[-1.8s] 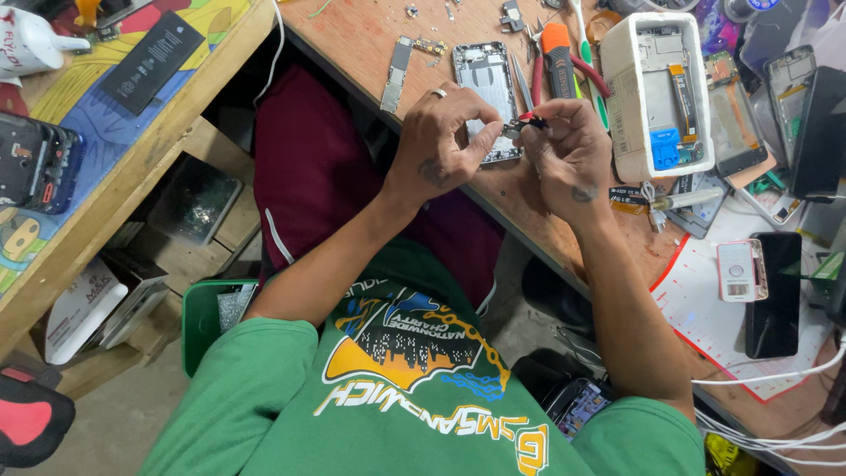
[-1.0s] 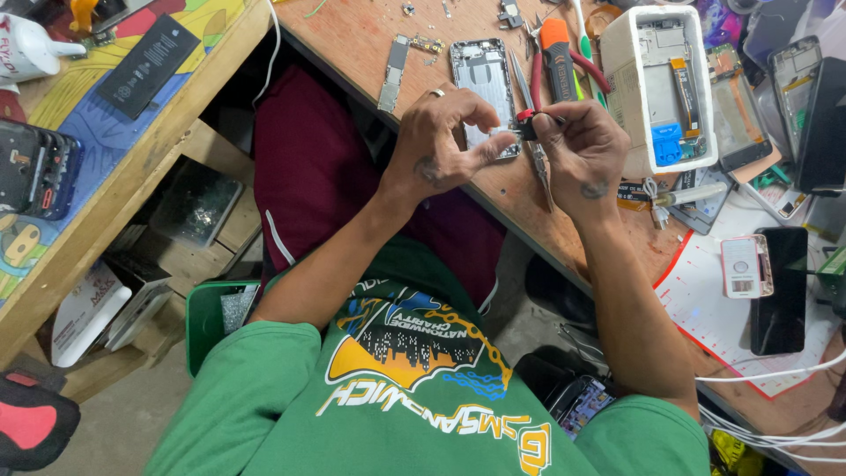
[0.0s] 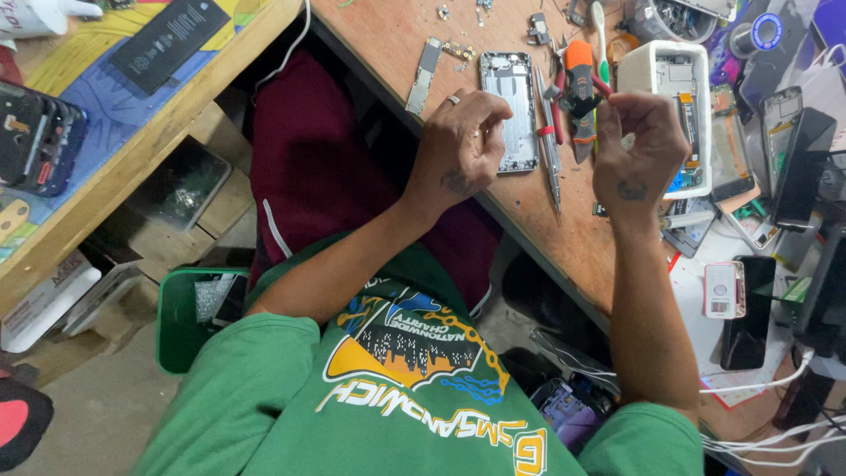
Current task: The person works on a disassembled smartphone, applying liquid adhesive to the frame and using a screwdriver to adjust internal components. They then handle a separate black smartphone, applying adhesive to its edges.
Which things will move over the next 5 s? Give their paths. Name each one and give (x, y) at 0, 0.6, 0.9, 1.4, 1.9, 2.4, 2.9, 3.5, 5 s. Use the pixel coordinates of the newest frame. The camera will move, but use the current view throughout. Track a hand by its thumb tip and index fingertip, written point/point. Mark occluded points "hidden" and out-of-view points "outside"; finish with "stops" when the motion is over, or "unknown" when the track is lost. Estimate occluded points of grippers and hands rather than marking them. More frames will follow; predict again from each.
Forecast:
red-capped precision screwdriver: (551, 165) (551, 165) (551, 165) (551, 165) (551, 165) (551, 165) (537, 158) (575, 123) (575, 119)
left hand: (492, 125)/(505, 112) (512, 152)/(511, 141) (511, 133)/(518, 128) (603, 407)/(751, 413) (686, 391)/(763, 380) (684, 398)/(749, 401) (478, 187)/(486, 165) (470, 181)/(468, 170) (513, 167)/(503, 116)
right hand: (603, 103)/(614, 103) (579, 27)/(595, 10) (572, 126)/(582, 119) (572, 144)/(581, 143) (568, 145)/(577, 146) (561, 149)/(573, 152) (531, 180)/(548, 179) (557, 148)/(582, 118) (564, 139)/(575, 133)

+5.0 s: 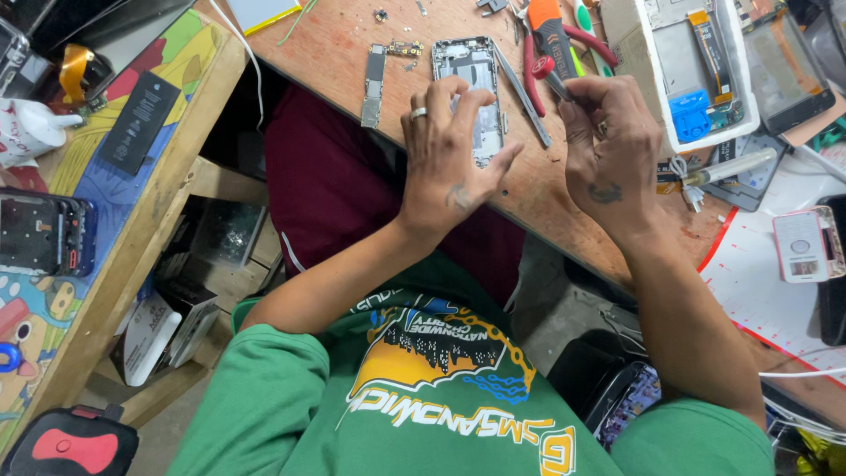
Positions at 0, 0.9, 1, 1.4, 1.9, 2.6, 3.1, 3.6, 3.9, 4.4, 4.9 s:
silver phone housing frame: (471, 100) (471, 95) (470, 96) (471, 126) (457, 112) (459, 120) (466, 119) (467, 120) (476, 140) (471, 136) (467, 136)
red-capped precision screwdriver: (555, 83) (520, 158) (525, 149) (538, 142) (533, 139) (553, 120) (548, 125) (546, 124) (553, 120) (621, 111) (594, 119)
left hand: (514, 149)/(489, 97) (479, 134)/(458, 74) (479, 123)/(457, 66) (502, 146)/(461, 76) (460, 145)/(454, 62) (476, 158)/(477, 69) (493, 146)/(487, 73) (491, 152)/(487, 75) (493, 182)/(506, 102) (495, 182)/(497, 136) (492, 187)/(491, 138)
right hand: (566, 103)/(576, 94) (516, 165)/(508, 143) (526, 152)/(521, 134) (533, 141)/(530, 124) (529, 143)/(524, 117) (543, 122)/(547, 105) (537, 126)/(545, 108) (535, 125)/(542, 105) (541, 124)/(549, 107) (592, 90)/(599, 62) (555, 125)/(624, 74)

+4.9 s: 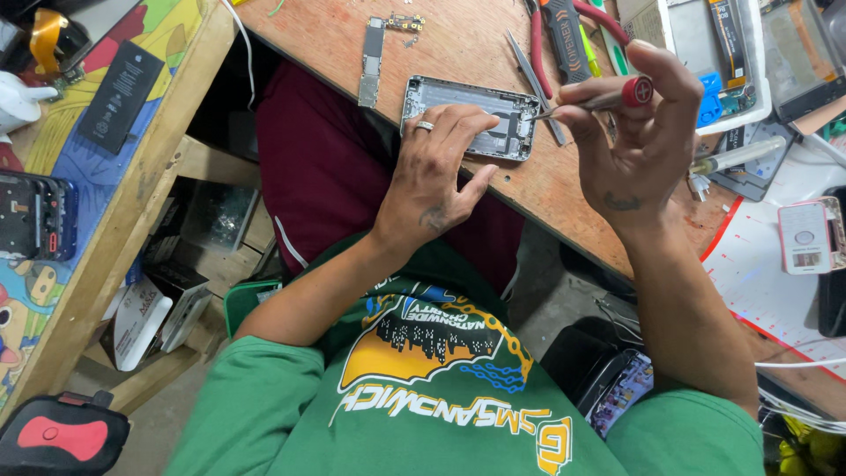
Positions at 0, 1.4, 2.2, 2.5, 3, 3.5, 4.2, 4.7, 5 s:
silver phone housing frame: (469, 118) (478, 106) (476, 121) (482, 124) (487, 121) (487, 118) (499, 111) stops
red-capped precision screwdriver: (601, 102) (584, 104) (578, 105) (581, 106) (582, 105) (578, 104) (560, 98) (568, 90) (563, 89)
left hand: (492, 173)/(493, 121) (470, 144)/(480, 69) (455, 123)/(461, 88) (468, 134)/(469, 113) (471, 133)/(470, 120) (474, 130)/(467, 119) (475, 125)/(465, 112) (478, 120)/(463, 100) (478, 120)/(464, 102)
right hand: (560, 109)/(635, 54) (555, 114)/(638, 49) (543, 117)/(606, 71) (547, 116)/(611, 68) (545, 114)/(602, 77) (540, 113)/(593, 78) (529, 112)/(579, 55) (533, 108)/(597, 48) (540, 109)/(595, 50)

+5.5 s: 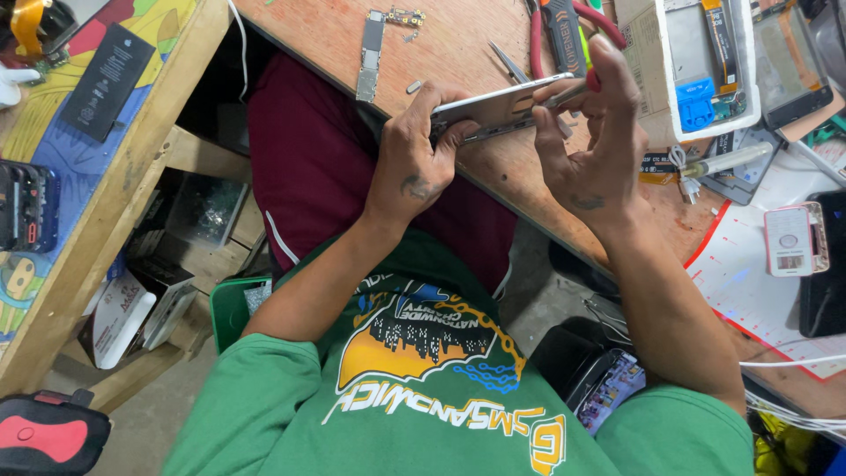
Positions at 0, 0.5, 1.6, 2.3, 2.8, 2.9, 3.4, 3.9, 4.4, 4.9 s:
silver phone housing frame: (500, 112) (499, 112) (484, 90) (505, 64) (503, 84) (506, 87) (539, 59) outside hidden hidden
red-capped precision screwdriver: (568, 94) (564, 92) (620, 76) (542, 122) (552, 134) (553, 132) (596, 99) (592, 79) (593, 63) (566, 80)
left hand: (475, 121)/(462, 102) (476, 124)/(464, 102) (461, 102)/(448, 83) (487, 113)/(472, 64) (494, 117)/(483, 94) (498, 117)/(487, 96) (529, 99)/(522, 79) outside unknown
right hand: (541, 108)/(604, 51) (538, 105)/(595, 49) (585, 92)/(689, 34) (517, 121)/(529, 123) (526, 137)/(530, 134) (529, 134)/(534, 129) (564, 97)/(571, 89) (561, 74)/(568, 67) (561, 62)/(571, 57) (543, 84)/(548, 72)

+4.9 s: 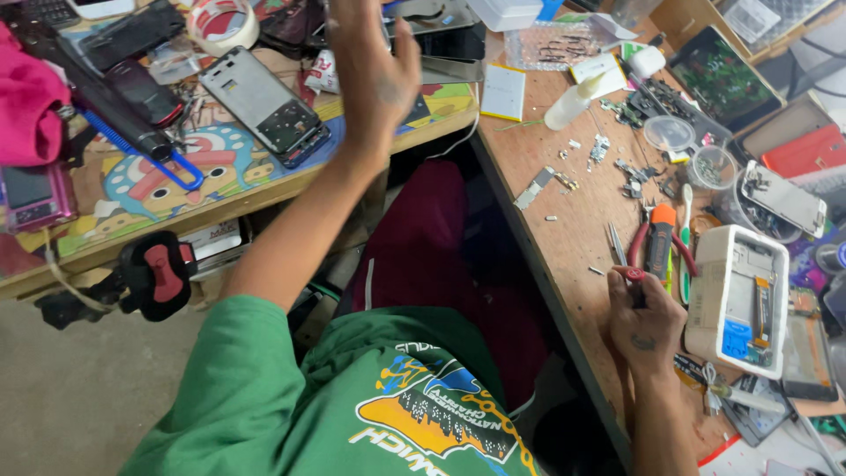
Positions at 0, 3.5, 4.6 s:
red-capped precision screwdriver: (634, 282) (604, 273) hidden
black Samsung smartphone: hidden (493, 118) (579, 250)
right hand: (616, 275)/(623, 270) (604, 283)/(611, 267) (575, 297)/(624, 255)

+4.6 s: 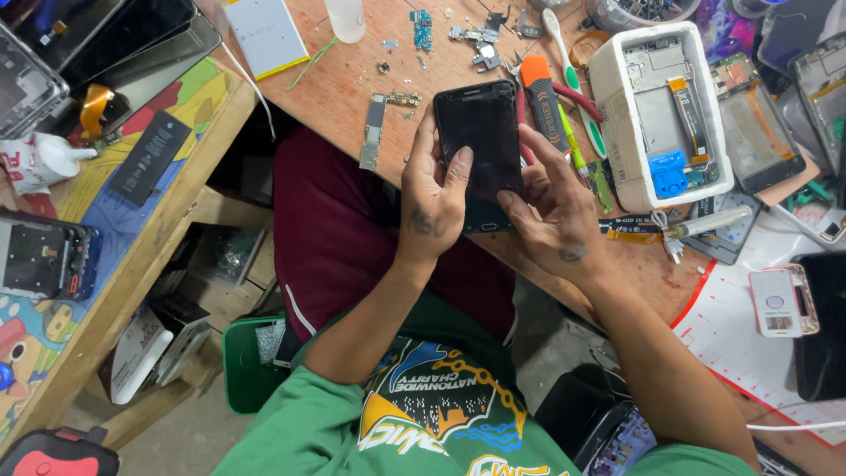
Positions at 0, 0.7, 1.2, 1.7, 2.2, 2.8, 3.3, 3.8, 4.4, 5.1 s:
left hand: (469, 151)/(446, 96) (469, 140)/(452, 89) (462, 136)/(454, 90) (465, 139)/(448, 88) (465, 136)/(452, 85) (456, 134)/(457, 86) (454, 131)/(454, 81) (451, 128)/(449, 80) (454, 125)/(459, 79) (448, 123)/(451, 76)
right hand: (502, 200)/(527, 128) (502, 204)/(528, 134) (496, 211)/(521, 139) (501, 208)/(523, 136) (508, 205)/(534, 132) (518, 199)/(544, 126) (517, 196)/(542, 124) (506, 212)/(526, 125) (495, 219)/(524, 116) (503, 204)/(526, 114)

